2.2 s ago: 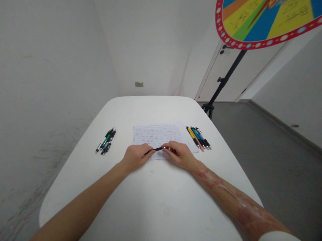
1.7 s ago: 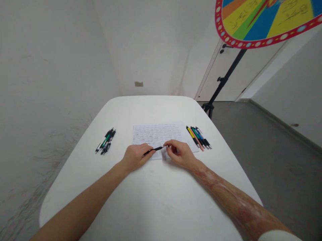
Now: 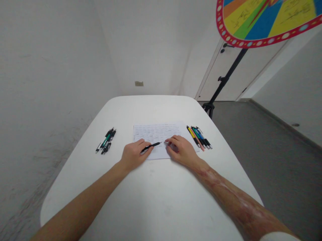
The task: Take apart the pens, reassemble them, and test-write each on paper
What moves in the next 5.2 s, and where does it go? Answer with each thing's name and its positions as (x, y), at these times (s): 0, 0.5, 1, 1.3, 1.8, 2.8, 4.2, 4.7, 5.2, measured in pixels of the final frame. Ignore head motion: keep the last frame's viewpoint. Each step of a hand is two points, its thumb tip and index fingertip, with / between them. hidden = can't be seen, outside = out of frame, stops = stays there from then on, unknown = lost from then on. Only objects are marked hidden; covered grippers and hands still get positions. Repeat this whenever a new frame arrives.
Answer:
black pen barrel: (150, 147) (153, 150) (150, 148) (147, 145) (145, 152) stops
thin ink refill: hidden hidden (163, 143) (168, 137) (166, 139) (163, 145) (150, 145) stops
left hand: (152, 147)/(151, 146) (154, 151)/(153, 150) (152, 148)/(151, 148) (148, 145)/(146, 146) (143, 145)/(140, 149) (152, 149)/(152, 149) (148, 152)/(145, 157) (152, 154)/(147, 158) (138, 141)/(137, 142)
right hand: (168, 147)/(165, 143) (166, 147)/(164, 149) (173, 140)/(172, 143) (179, 135)/(178, 137) (177, 137)/(176, 139) (173, 139)/(173, 142) (164, 148)/(164, 151) (162, 149)/(163, 151) (178, 134)/(177, 136)

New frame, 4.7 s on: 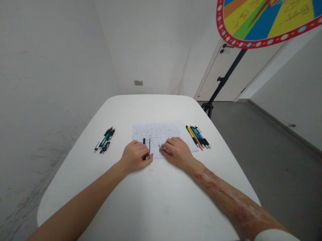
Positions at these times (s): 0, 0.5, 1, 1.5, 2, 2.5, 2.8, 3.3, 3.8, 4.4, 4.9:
thin ink refill: (150, 145) (150, 145) (150, 145) (150, 145) (150, 145) (150, 145) (150, 145) (150, 145) (150, 146) (152, 143) (155, 137)
left hand: (151, 153)/(146, 157) (137, 140)/(136, 141) (137, 141)/(136, 141) (136, 141)/(136, 141) (136, 141)/(136, 141) (136, 141)/(136, 141) (136, 141)/(136, 141) (142, 140)/(141, 141) (150, 143)/(146, 145) (152, 143)/(149, 144) (153, 138)/(153, 138)
right hand: (161, 149)/(162, 151) (177, 134)/(176, 136) (177, 134)/(176, 135) (176, 135)/(175, 135) (175, 136)/(175, 136) (175, 136)/(174, 136) (175, 136)/(174, 136) (164, 150)/(160, 142) (161, 151)/(157, 147) (161, 152)/(158, 153) (167, 145)/(163, 146)

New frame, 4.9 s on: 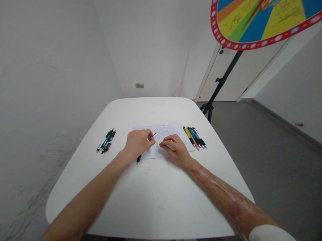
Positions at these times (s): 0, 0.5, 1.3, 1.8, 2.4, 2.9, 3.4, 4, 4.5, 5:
black pen barrel: (141, 153) (141, 153) (141, 153) (141, 153) (141, 153) (137, 150) (138, 150) (141, 141) (143, 141) (147, 144)
thin ink refill: (152, 137) (153, 147) (154, 147) (154, 147) (154, 148) (154, 146) (160, 137) (165, 137) (164, 138) (156, 144)
small metal pen spring: (160, 145) (162, 143) (160, 145) (160, 145) (159, 145) (161, 144) (166, 136) (170, 136) (169, 136) (160, 144)
left hand: (150, 139)/(150, 138) (150, 148)/(151, 149) (150, 147)/(151, 149) (151, 148)/(151, 149) (152, 149)/(154, 149) (149, 147)/(148, 145) (140, 150)/(137, 150) (142, 143)/(142, 141) (144, 143)/(144, 142) (147, 147)/(147, 145)
right hand: (163, 145)/(159, 146) (165, 143)/(163, 142) (163, 144)/(161, 144) (162, 145)/(160, 145) (162, 146)/(160, 147) (164, 144)/(162, 145) (169, 136)/(169, 136) (174, 134)/(176, 137) (174, 135)/(174, 137) (163, 143)/(162, 144)

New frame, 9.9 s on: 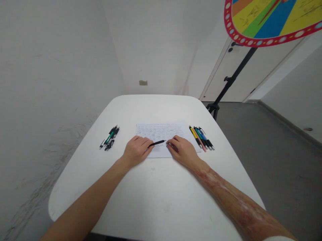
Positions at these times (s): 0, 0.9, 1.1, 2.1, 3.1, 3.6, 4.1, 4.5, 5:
black pen barrel: (155, 144) (156, 145) (157, 146) (158, 148) stops
left hand: (153, 146)/(153, 145) (153, 147)/(154, 146) (154, 148)/(155, 146) (155, 150)/(157, 148) stops
right hand: (168, 145)/(167, 145) (172, 145)/(169, 144) (170, 146)/(168, 145) (168, 146)/(171, 150) (168, 149)/(169, 151) (168, 147)/(173, 154) (170, 147)/(174, 154) (169, 149)/(172, 154) (167, 149)/(171, 154)

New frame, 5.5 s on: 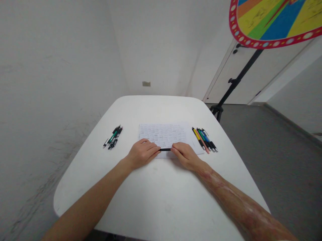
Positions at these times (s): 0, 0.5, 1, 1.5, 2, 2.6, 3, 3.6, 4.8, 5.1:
black pen barrel: (162, 150) (162, 149) (166, 145) (163, 150) (176, 141) (206, 137) (205, 138) (205, 137) (190, 139) (189, 146)
silver pen tip cone: hidden hidden (178, 138) hidden hidden hidden hidden hidden (175, 142) (175, 146)
left hand: (159, 151)/(160, 150) (159, 152)/(158, 150) (160, 152)/(159, 150) (160, 153)/(158, 152) (152, 143)/(152, 144) (156, 154)/(155, 139) unknown
right hand: (171, 148)/(177, 156) (174, 145)/(173, 150) (176, 140)/(174, 137) (167, 151)/(159, 147) (176, 144)/(172, 140) (217, 128)/(207, 143) (216, 128)/(207, 144) (213, 127)/(206, 143) (188, 131)/(177, 138) (176, 146)/(178, 147)

